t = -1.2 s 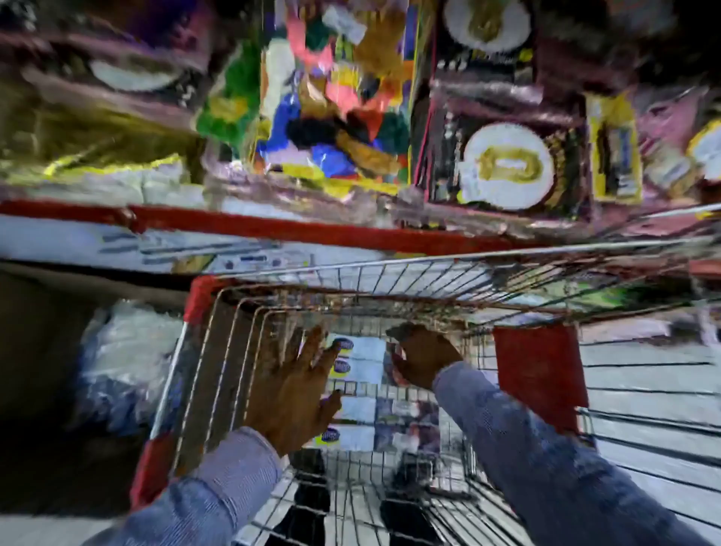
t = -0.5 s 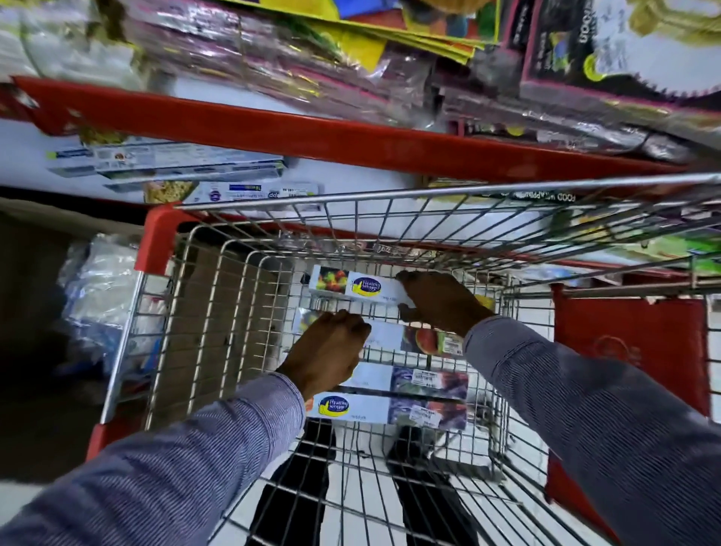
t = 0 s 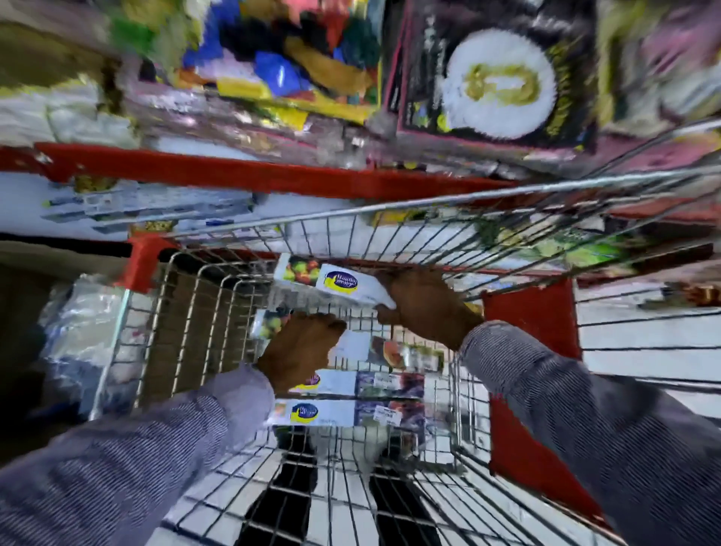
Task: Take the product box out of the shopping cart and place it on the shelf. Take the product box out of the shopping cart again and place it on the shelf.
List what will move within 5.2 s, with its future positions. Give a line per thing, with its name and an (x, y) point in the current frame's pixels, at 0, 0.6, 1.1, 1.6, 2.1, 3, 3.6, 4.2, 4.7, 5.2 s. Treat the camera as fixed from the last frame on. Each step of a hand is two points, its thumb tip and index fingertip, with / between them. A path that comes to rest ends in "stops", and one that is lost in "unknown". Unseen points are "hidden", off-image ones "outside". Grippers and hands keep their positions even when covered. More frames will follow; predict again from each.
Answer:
light blue food wrap box: (347, 383) (347, 383) (347, 383) (347, 383) (347, 383) (347, 383) (347, 383) (347, 383) (358, 350) (355, 320)

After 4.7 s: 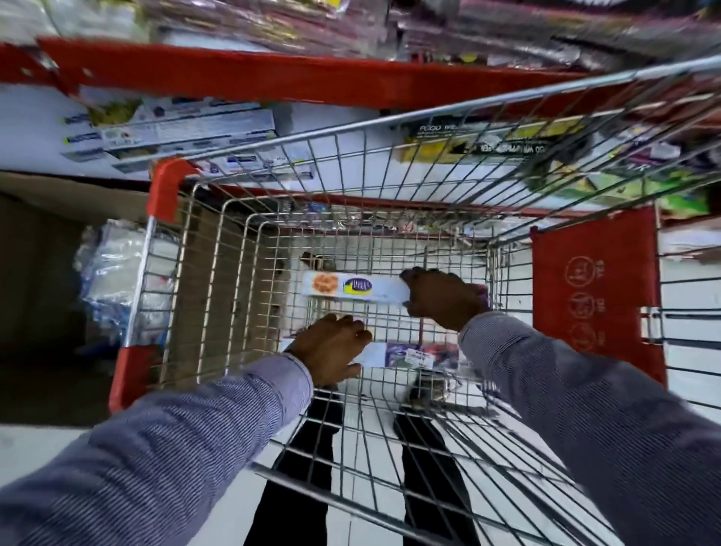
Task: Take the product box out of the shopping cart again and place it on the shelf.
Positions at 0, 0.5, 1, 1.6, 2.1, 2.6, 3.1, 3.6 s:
light blue food wrap box: (394, 289) (413, 243) hidden hidden hidden hidden hidden hidden
light blue food wrap box: (372, 355) (382, 339) hidden hidden hidden hidden hidden hidden
left hand: (355, 369)/(360, 341) (348, 358)/(363, 317) unknown
right hand: (407, 304)/(406, 278) (419, 261)/(416, 212) unknown

